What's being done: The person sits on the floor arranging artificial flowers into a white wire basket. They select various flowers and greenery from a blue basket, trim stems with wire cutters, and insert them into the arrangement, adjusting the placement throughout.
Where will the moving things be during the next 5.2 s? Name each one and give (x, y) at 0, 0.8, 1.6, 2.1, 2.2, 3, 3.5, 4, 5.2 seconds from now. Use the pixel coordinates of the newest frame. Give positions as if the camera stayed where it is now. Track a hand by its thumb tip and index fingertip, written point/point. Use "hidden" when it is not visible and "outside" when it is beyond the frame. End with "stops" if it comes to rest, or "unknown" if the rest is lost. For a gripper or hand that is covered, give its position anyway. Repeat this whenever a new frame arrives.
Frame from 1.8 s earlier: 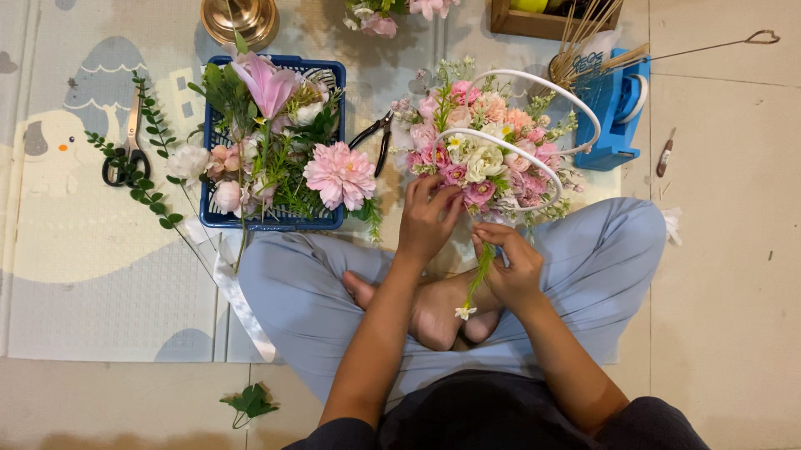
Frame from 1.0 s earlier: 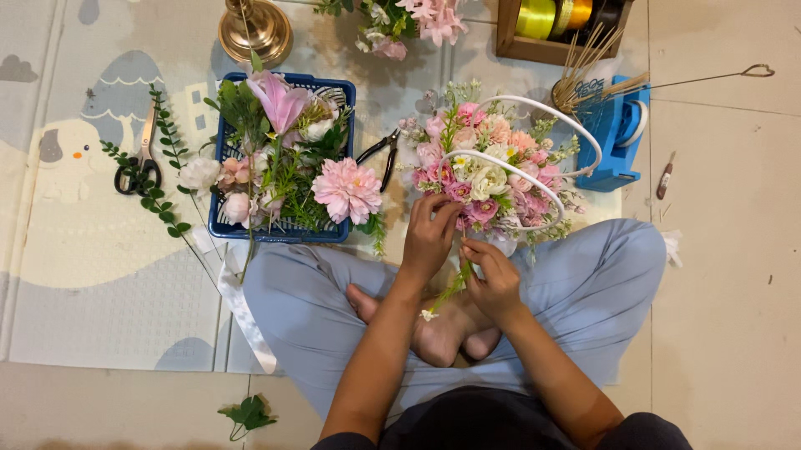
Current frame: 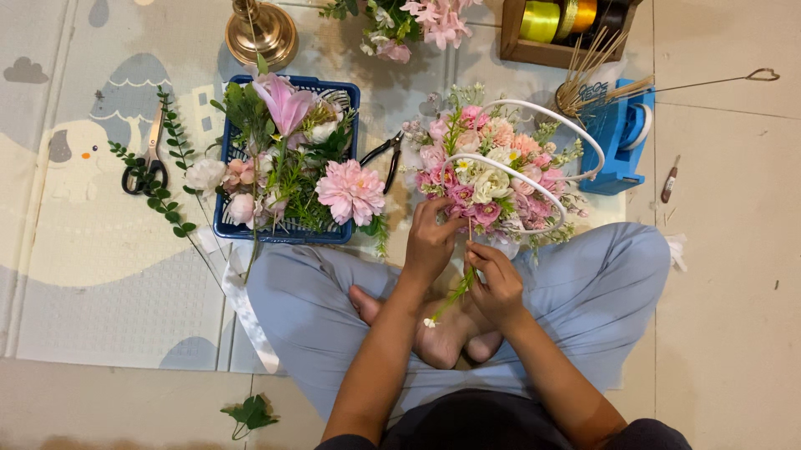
green sprig with small white flower: (456, 292) (481, 294) (443, 254) (511, 297) (557, 301) (617, 203) (585, 293) (514, 238) (507, 238)
left hand: (457, 215)/(462, 226) (453, 215)/(464, 218) (461, 223)/(464, 213) (462, 219)/(462, 213) (439, 211)/(441, 205) (459, 225)/(452, 216) (446, 210)/(445, 201) (454, 221)/(451, 220) (440, 211)/(450, 194)
right hand: (468, 253)/(469, 256) (481, 248)/(483, 249) (467, 233)/(462, 227) (495, 258)/(498, 254) (522, 264)/(524, 262) (567, 195)/(567, 195) (543, 263)/(536, 262) (482, 239)/(480, 238) (477, 242)/(476, 240)

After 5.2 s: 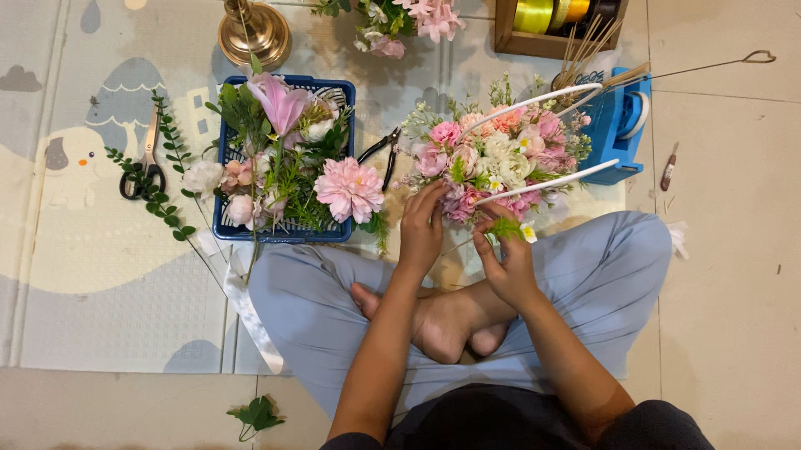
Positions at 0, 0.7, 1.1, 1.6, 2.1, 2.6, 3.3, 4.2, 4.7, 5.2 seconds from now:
white wire-handled basket of pink flowers: (501, 160) (501, 158) (500, 158) (501, 157) (500, 158) (504, 164) (565, 167) (584, 168) (576, 165) (537, 168)
green sprig with small white flower: (507, 229) (503, 225) (499, 223) (496, 222) (492, 223) (490, 238) (678, 161) (620, 78) (651, 94) (621, 127)
left hand: (439, 205)/(448, 187) (434, 201)/(438, 189) (448, 204)/(440, 195) (444, 209)/(445, 209) (443, 203)/(438, 197) (445, 210)/(447, 198) (554, 234)/(514, 123) (520, 158)/(490, 115) (577, 177)/(503, 86) (561, 129)/(547, 128)
right hand: (477, 234)/(476, 232) (476, 233)/(475, 233) (475, 228)/(473, 228) (472, 229)/(471, 228) (469, 236)/(467, 233) (464, 250)/(462, 247) (647, 180)/(638, 182) (627, 117)/(612, 121) (652, 129)/(635, 131) (622, 155)/(613, 154)

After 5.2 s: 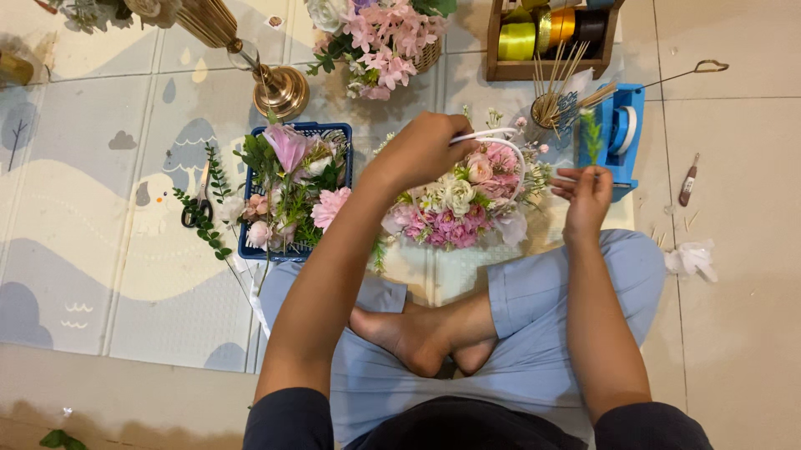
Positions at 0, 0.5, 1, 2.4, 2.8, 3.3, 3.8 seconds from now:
green sprig with small white flower: (592, 141) (591, 141) (587, 139) (423, 248) (272, 198) hidden hidden
left hand: (474, 152)/(467, 152) (468, 126)/(467, 135) (477, 154)/(467, 149) (402, 279)/(404, 269) (277, 217)/(279, 214) (220, 259)/(210, 259) (252, 241)/(247, 241)
right hand: (596, 169)/(588, 169) (594, 168)/(587, 169) (591, 168)/(583, 170) (425, 266)/(428, 264) (426, 268)/(423, 259) (439, 249)/(449, 245) (447, 247)/(456, 242)

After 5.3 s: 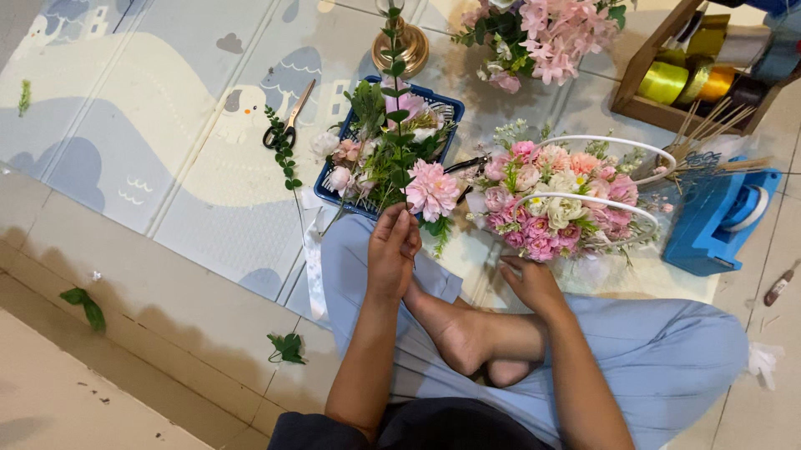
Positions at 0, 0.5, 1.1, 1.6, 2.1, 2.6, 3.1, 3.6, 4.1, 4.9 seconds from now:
white wire-handled basket of pink flowers: (561, 200) (561, 200) (561, 200) (561, 200) (561, 200) (561, 200) (570, 208) (521, 247) (490, 277) (475, 273)
long eucalyptus stem: (398, 106) (420, 114) (419, 122) (448, 128) (657, 229) outside outside outside outside (800, 382)
left hand: (404, 215)/(409, 205) (416, 223)/(422, 216) (420, 227)/(427, 224) (439, 240)/(444, 237) (520, 286)/(522, 287) (594, 246)/(592, 191) (629, 197)/(630, 168) (536, 269)/(500, 274) (437, 287)/(420, 312) (397, 275)/(387, 309)
right hand: (504, 268)/(501, 259) (502, 269)/(500, 260) (502, 269)/(497, 261) (497, 264)/(487, 254) (536, 281)/(542, 279) (726, 262)/(735, 273) (719, 253)/(721, 258) (761, 285)/(767, 290) (692, 323)/(701, 325) (651, 318)/(657, 324)

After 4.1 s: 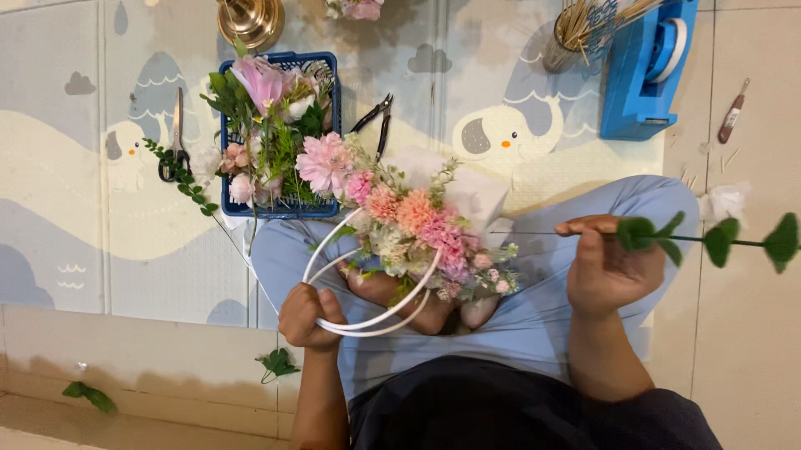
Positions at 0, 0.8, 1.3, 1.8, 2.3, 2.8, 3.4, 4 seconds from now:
white wire-handled basket of pink flowers: (419, 231) (409, 230) (403, 228) (404, 227) (409, 232) (422, 229) (421, 193) (458, 198)
long eucalyptus stem: (723, 240) (693, 269) (686, 242) (649, 264) (638, 293) (659, 280) (644, 132) (635, 84)
left hand: (324, 291)/(323, 319) (291, 288)/(302, 321) (285, 287)/(291, 318) (282, 284)/(300, 316) (320, 286)/(312, 325) (345, 284)/(326, 325) (411, 288)/(403, 305) (515, 333)/(513, 318)
right hand: (592, 228)/(601, 227) (548, 239)/(556, 242) (551, 226)/(558, 226) (490, 234)/(500, 237) (475, 243)/(488, 245) (503, 246)/(511, 248) (493, 153)/(476, 162) (542, 138)/(537, 139)

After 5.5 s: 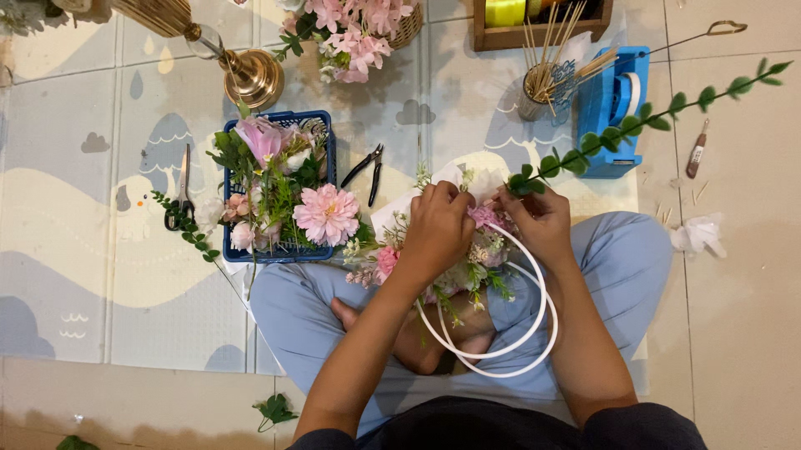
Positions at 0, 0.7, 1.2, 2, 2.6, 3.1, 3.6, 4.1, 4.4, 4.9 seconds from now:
white wire-handled basket of pink flowers: (444, 244) (438, 242) (435, 240) (429, 236) (427, 234) (427, 230) (428, 225) (423, 208) (418, 207) (416, 203)
long eucalyptus stem: (638, 122) (602, 170) (617, 175) (617, 170) (598, 171) (582, 150) (543, 83) (492, 58) (457, 86) (473, 69)
left hand: (467, 218)/(470, 210) (464, 217)/(468, 211) (464, 212)/(460, 211) (455, 205)/(456, 205) (452, 200)/(455, 200) (449, 196)/(451, 198) (440, 183)/(442, 185) (428, 163)/(430, 165) (424, 162)/(427, 163) (422, 155)/(427, 156)
right hand: (502, 194)/(502, 196) (485, 205)/(496, 208) (487, 205)/(494, 202) (482, 195)/(487, 195) (479, 193)/(483, 192) (470, 190)/(486, 193) (464, 167)/(477, 167) (452, 145)/(460, 141) (448, 152)/(452, 147) (455, 151)/(459, 145)

